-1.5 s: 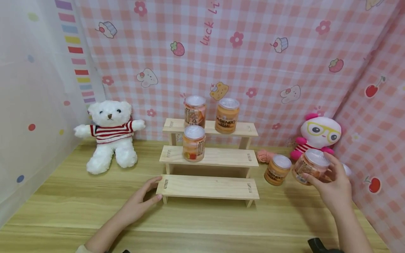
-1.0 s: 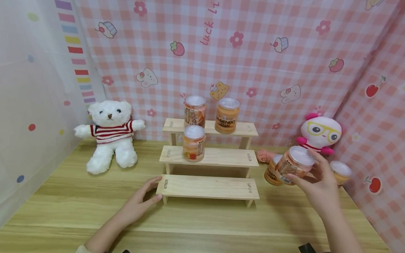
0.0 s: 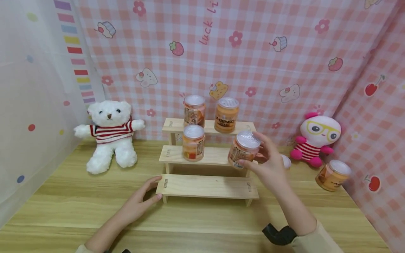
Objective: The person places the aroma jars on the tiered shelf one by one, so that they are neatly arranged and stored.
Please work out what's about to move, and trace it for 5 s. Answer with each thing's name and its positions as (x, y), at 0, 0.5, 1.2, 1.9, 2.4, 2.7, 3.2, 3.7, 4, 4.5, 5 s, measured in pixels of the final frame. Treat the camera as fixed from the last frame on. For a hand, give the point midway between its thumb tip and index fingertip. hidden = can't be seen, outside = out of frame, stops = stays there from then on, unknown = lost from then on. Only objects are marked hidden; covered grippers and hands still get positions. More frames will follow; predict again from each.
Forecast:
peach-colored aroma jar with white lid: (244, 150) (230, 144) (224, 145) stops
orange aroma jar with black lettering: (284, 164) (284, 164) (284, 164) (284, 164) (284, 164) (284, 164) (284, 164) (284, 164) (278, 169) stops
right hand: (244, 145) (229, 139) (224, 139) (224, 140) (235, 147) (248, 152) (271, 155) (278, 158) (277, 159) (275, 161) (275, 162)

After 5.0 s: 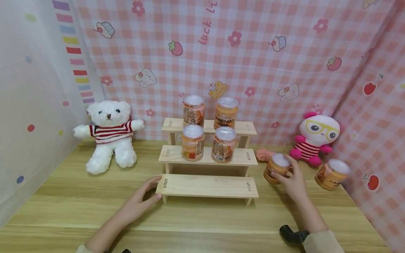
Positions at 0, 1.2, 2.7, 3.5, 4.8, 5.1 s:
orange aroma jar with black lettering: (277, 169) (284, 172) (237, 176) (201, 179) (190, 177) (190, 176)
right hand: (274, 162) (281, 165) (235, 169) (200, 173) (188, 170) (189, 170)

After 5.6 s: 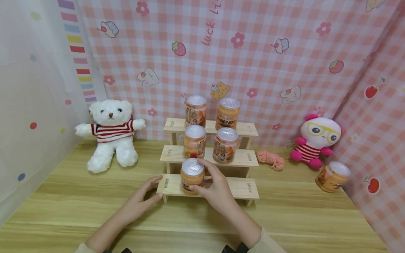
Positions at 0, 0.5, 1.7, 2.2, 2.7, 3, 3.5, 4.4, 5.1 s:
right hand: (192, 170) (203, 172) (283, 173) (312, 170) (330, 165) (334, 165) (327, 166) (328, 169) (326, 169)

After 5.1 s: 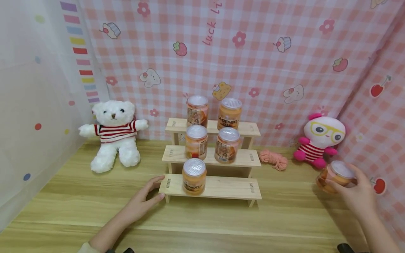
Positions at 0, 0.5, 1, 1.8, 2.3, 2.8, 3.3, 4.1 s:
orange aroma jar with black lettering: (335, 178) (319, 174) (296, 174) (255, 180) (238, 181) (229, 180) (227, 178) (227, 177)
right hand: (330, 169) (315, 167) (290, 168) (251, 174) (234, 175) (225, 174) stops

